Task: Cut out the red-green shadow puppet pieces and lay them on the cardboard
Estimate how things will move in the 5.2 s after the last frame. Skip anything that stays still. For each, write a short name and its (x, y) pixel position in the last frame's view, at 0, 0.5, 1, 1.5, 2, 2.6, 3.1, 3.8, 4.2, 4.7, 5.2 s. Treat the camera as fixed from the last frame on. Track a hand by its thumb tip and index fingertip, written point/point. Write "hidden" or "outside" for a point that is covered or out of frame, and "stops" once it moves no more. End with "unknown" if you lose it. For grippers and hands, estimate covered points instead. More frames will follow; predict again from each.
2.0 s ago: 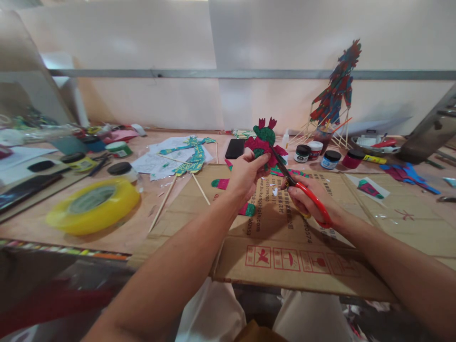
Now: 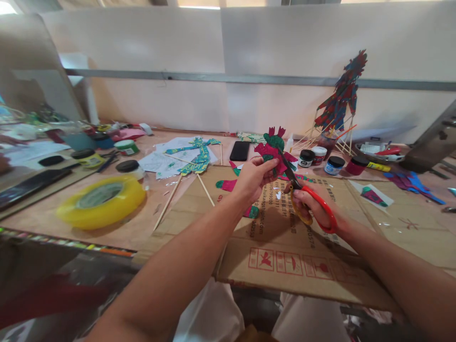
red-green puppet torso piece: (274, 151) (274, 151) (274, 152) (274, 156) (272, 162) (275, 164) (275, 165) (274, 165) (273, 165) (278, 167) (281, 168)
left hand: (283, 159)/(273, 162) (285, 159)/(271, 163) (288, 161)/(273, 166) (286, 164)/(275, 167) (269, 149)/(256, 143) (275, 161)/(262, 158) (273, 163)/(264, 158) (274, 165)/(267, 156) (274, 166)/(266, 158) (282, 167)/(272, 163) (280, 158)/(274, 162)
right hand: (288, 193)/(298, 199) (287, 194)/(298, 199) (288, 193)/(299, 200) (290, 192)/(298, 201) (289, 193)/(286, 194) (291, 192)/(304, 204) (291, 193)/(301, 204) (291, 195)/(301, 202) (288, 196)/(304, 208) (290, 192)/(300, 202) (290, 192)/(301, 202)

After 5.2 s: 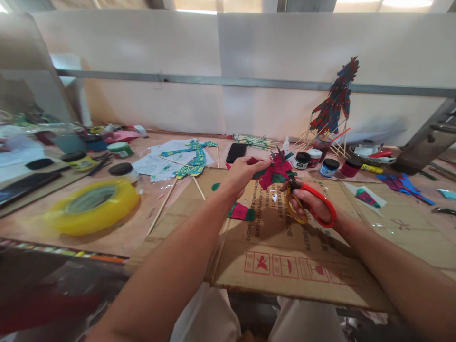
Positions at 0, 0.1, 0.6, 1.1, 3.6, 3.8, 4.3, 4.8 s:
red-handled scissors: (294, 185) (295, 185) (294, 187) (294, 187) hidden (294, 189) (299, 191) (301, 194)
red-green puppet torso piece: (276, 171) (277, 171) (277, 176) (279, 177) (277, 177) (276, 178) (283, 179) (289, 178)
left hand: (275, 161)/(270, 165) (277, 166)/(272, 167) (281, 169)/(272, 174) (283, 171)/(271, 174) (282, 170)/(271, 173) (280, 169)/(269, 172) (283, 170)/(270, 175) (284, 172)/(273, 178)

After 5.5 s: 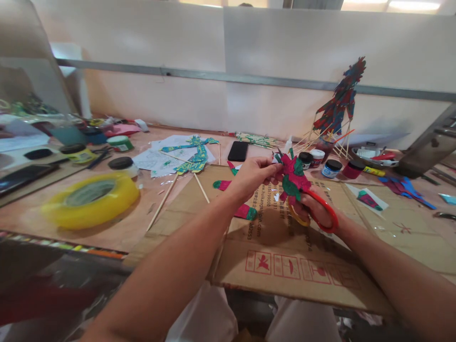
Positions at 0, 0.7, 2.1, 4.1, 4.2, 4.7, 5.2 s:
red-handled scissors: (304, 195) (303, 195) (309, 201) (314, 173) (316, 174) (306, 183) (315, 178)
red-green puppet torso piece: (292, 178) (293, 176) (293, 180) (280, 181) (281, 188) (287, 206) (282, 187)
left hand: (285, 166)/(278, 175) (289, 166)/(279, 175) (289, 166)/(277, 177) (285, 165)/(274, 167) (289, 174)/(280, 177) (301, 201)/(291, 186) (284, 181)/(277, 168)
right hand: (292, 198)/(306, 216) (291, 198)/(304, 211) (288, 200)/(301, 206) (307, 173)/(299, 176) (306, 173)/(298, 174) (290, 188)/(292, 181) unknown

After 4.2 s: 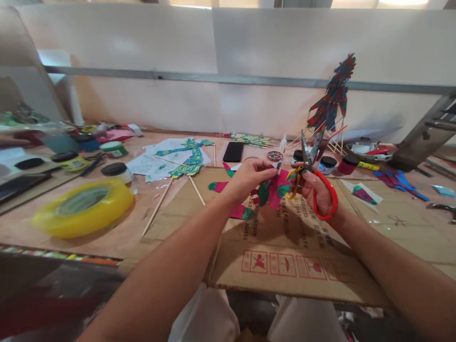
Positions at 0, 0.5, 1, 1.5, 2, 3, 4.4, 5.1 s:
red-handled scissors: (309, 171) (300, 181) (309, 175) (317, 170) (304, 176) (309, 178) (294, 182) (309, 171)
red-green puppet torso piece: (275, 186) (281, 204) (277, 185) (285, 172) (263, 164) (274, 171) (258, 165) (277, 151)
left hand: (282, 172)/(273, 175) (295, 199)/(285, 184) (278, 179)/(271, 167) (282, 168)/(278, 171) (270, 161)/(265, 163) (285, 170)/(276, 173) (269, 161)/(267, 162) (288, 149)/(291, 148)
right hand: (300, 170)/(292, 172) (284, 186)/(286, 179) unknown

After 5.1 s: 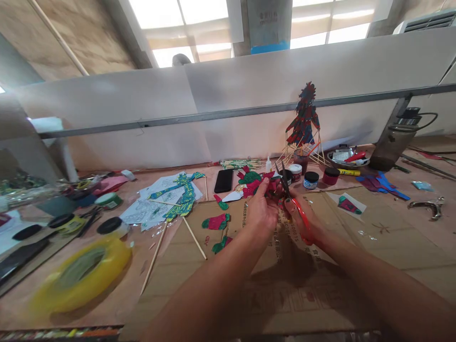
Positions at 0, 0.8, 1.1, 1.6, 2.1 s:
right hand: (280, 198)/(272, 194) (282, 198)/(277, 200) (282, 198)/(279, 202) (282, 197)/(280, 200) (281, 198)/(283, 204)

